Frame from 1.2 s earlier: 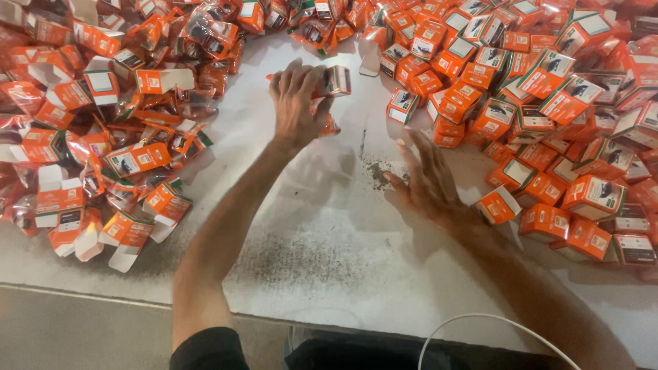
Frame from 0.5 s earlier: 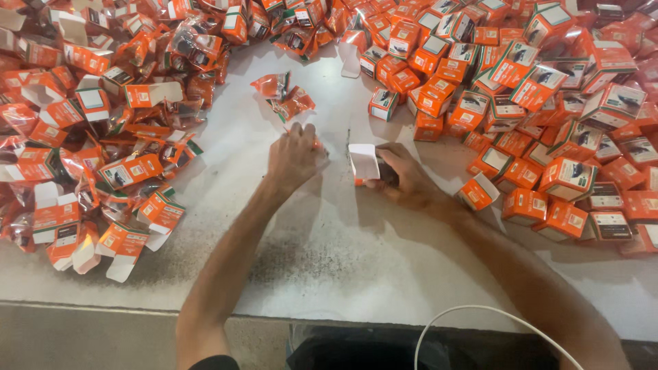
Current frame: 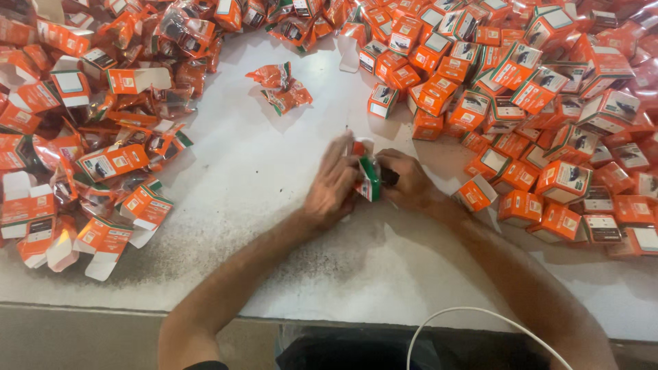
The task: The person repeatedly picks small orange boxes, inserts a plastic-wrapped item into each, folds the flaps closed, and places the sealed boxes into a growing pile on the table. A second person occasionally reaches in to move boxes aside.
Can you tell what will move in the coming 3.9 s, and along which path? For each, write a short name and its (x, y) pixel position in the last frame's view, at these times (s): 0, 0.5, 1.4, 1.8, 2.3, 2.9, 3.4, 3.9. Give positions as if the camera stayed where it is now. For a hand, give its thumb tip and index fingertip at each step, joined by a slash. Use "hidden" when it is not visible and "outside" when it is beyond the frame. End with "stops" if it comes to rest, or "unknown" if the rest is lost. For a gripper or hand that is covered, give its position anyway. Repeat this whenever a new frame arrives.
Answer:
small orange cardboard box: (372, 171) (370, 174) (358, 176) (362, 176) (364, 175) (448, 100) (490, 89) (490, 89)
left hand: (355, 185)/(363, 172) (364, 174)/(362, 155) (348, 166)/(353, 166) (350, 183)/(360, 166) (359, 194)/(359, 183) (344, 179)/(342, 156) (338, 111)/(336, 89) (344, 41)/(339, 27)
right hand: (365, 189)/(370, 171) (373, 190)/(367, 163) (361, 191)/(363, 169) (364, 190)/(370, 168) (366, 190)/(369, 155) (408, 139)/(449, 116) (368, 164)/(373, 125) (367, 154)/(377, 114)

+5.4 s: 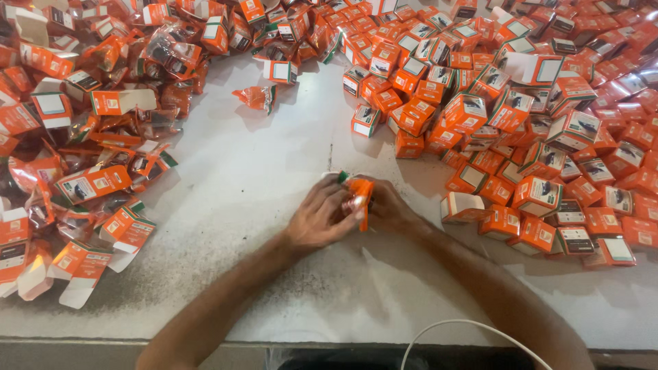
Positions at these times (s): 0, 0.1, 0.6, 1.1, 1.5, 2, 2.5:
small orange cardboard box: (360, 197) (353, 193) (352, 195) (344, 196) (339, 194) stops
orange plastic-wrapped item: (357, 201) (346, 192) (344, 197) (340, 195) (339, 193) hidden hidden
left hand: (346, 214)/(359, 204) (340, 211)/(354, 189) (340, 211)/(346, 182) (339, 191)/(331, 175) (338, 187)/(330, 187) (322, 189)/(331, 185) (331, 193)/(333, 179)
right hand: (347, 214)/(344, 193) (350, 212)/(343, 192) (350, 209)/(345, 186) (344, 214)/(347, 189) (340, 214)/(345, 181) (343, 212)/(334, 181) (343, 214)/(338, 189)

